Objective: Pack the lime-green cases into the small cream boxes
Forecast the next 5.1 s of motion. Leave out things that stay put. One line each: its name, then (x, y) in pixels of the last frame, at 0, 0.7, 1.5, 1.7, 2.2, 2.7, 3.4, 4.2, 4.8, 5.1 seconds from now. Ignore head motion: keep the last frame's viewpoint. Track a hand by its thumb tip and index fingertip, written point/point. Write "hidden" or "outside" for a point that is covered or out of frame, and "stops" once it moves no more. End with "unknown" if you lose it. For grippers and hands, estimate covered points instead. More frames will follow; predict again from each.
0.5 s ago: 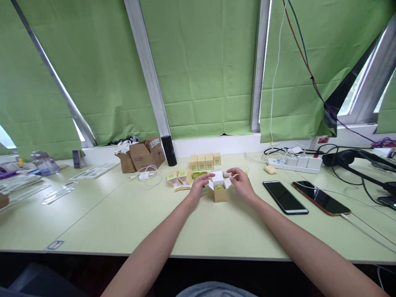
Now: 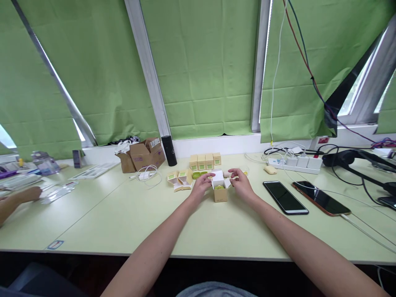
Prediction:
right hand: (231, 180)/(228, 172) (230, 181)/(228, 173) (226, 181)/(226, 174) (224, 181)/(225, 175) (223, 183)/(224, 176) (222, 183)/(223, 176) (223, 184)/(223, 176) (224, 183)/(225, 183) (225, 186)/(226, 187) (225, 187)/(226, 188)

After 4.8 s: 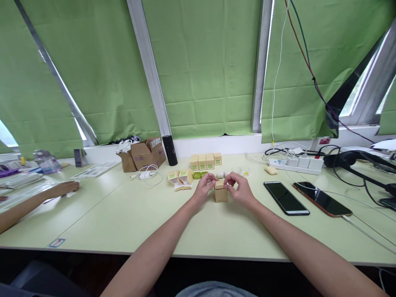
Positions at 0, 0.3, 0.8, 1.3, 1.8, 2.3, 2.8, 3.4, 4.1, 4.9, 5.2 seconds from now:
small cream box: (221, 193) (221, 193) (221, 193) (221, 193) (221, 192) (218, 188) (220, 187) (221, 186) (221, 186) (220, 176) (224, 158)
left hand: (217, 181)/(215, 180) (218, 182)/(215, 180) (219, 185)/(216, 180) (218, 187)/(215, 180) (217, 184)/(215, 179) (210, 183)/(210, 176) (209, 185)/(210, 175) (207, 182)/(209, 178) stops
right hand: (226, 186)/(227, 186) (226, 187)/(226, 188) (226, 189)/(227, 189) (227, 191)/(227, 192) (227, 188)/(226, 188) (228, 185)/(226, 179) (230, 184)/(226, 179) (232, 189)/(230, 188) (227, 192)/(226, 177) (224, 176)/(221, 170) (227, 159)/(225, 154)

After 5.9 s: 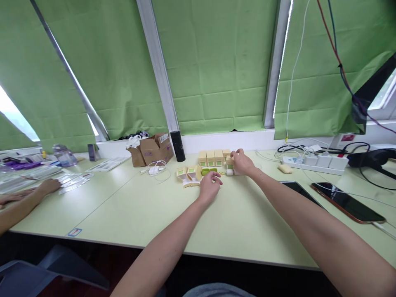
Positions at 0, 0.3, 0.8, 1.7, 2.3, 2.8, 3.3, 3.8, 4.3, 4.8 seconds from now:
lime-green case: (213, 171) (213, 171) (213, 171) (213, 171) (213, 171) (215, 171) (216, 173) (221, 179) (231, 178) (234, 174)
left hand: (216, 183)/(220, 178) (217, 182)/(221, 178) (217, 183)/(221, 178) (217, 184)/(222, 180) (208, 172)/(211, 169) (211, 174)/(213, 171) (214, 176)/(215, 176) (216, 180)/(219, 182) (227, 182)/(230, 185) (227, 180)/(228, 168)
right hand: (236, 164)/(232, 157) (235, 164)/(233, 163) (235, 164)/(230, 162) (235, 166)/(231, 161) (239, 192)/(232, 185) (238, 195)/(229, 187) (240, 195)/(230, 186) (240, 190)/(232, 182) (234, 185)/(232, 174) (238, 180)/(236, 170)

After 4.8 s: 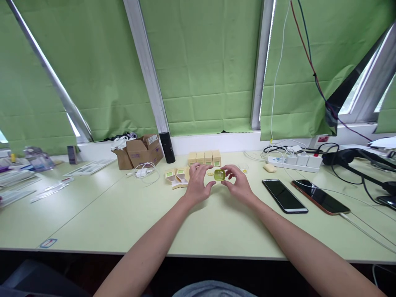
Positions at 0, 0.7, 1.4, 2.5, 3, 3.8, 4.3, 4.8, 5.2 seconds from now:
lime-green case: (219, 175) (218, 176) (216, 172) (218, 175) (218, 175) (216, 177) (204, 169) stops
small cream insert piece: hidden hidden hidden hidden hidden hidden hidden (212, 172) (217, 184)
left hand: (213, 181)/(213, 169) (214, 181)/(215, 172) (213, 178)/(213, 171) (210, 174)/(212, 182) (210, 177)/(212, 174) (213, 182)/(220, 173) (207, 175)/(201, 166) stops
right hand: (223, 181)/(221, 171) (221, 181)/(222, 170) (221, 175)/(222, 168) (219, 182)/(220, 171) (219, 182)/(221, 172) (219, 179)/(219, 172) (219, 183)/(213, 180) (215, 179)/(211, 179) (220, 184)/(215, 187)

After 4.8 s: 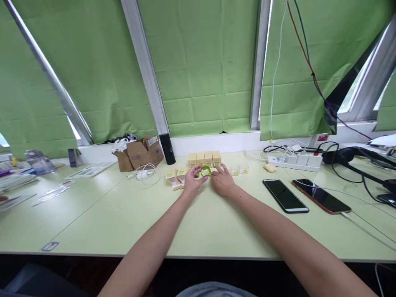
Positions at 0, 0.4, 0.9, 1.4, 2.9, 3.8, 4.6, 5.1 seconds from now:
lime-green case: (205, 171) (206, 171) (212, 173) (214, 175) (218, 179) stops
small cream insert piece: (212, 173) (217, 185) (224, 173) (228, 174) (221, 179) hidden hidden hidden
left hand: (209, 177)/(203, 167) (209, 176)/(203, 166) (213, 180)/(210, 169) (215, 182)/(212, 170) (218, 186)/(219, 175) stops
right hand: (216, 180)/(211, 180) (221, 185)/(216, 188) (224, 173)/(223, 171) (229, 168)/(228, 174) (225, 178)/(221, 179) (225, 179)/(222, 182) stops

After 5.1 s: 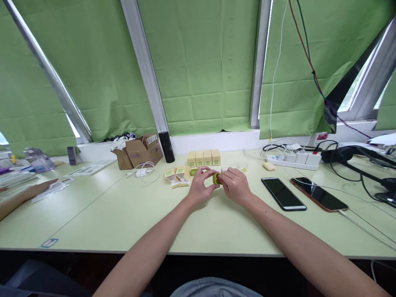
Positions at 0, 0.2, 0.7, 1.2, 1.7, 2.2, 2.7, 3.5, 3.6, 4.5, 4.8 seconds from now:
left hand: (217, 185)/(218, 173) (216, 184)/(218, 173) (217, 182)/(216, 171) (211, 176)/(213, 172) (214, 177)/(214, 180) (214, 176)/(214, 180) (213, 176)/(213, 181) (213, 176)/(213, 181) (213, 176)/(212, 181) (206, 174)/(207, 178) (207, 175)/(208, 172)
right hand: (223, 177)/(220, 182) (222, 178)/(219, 181) (222, 181)/(216, 167) (224, 181)/(218, 166) (223, 182)/(217, 172) stops

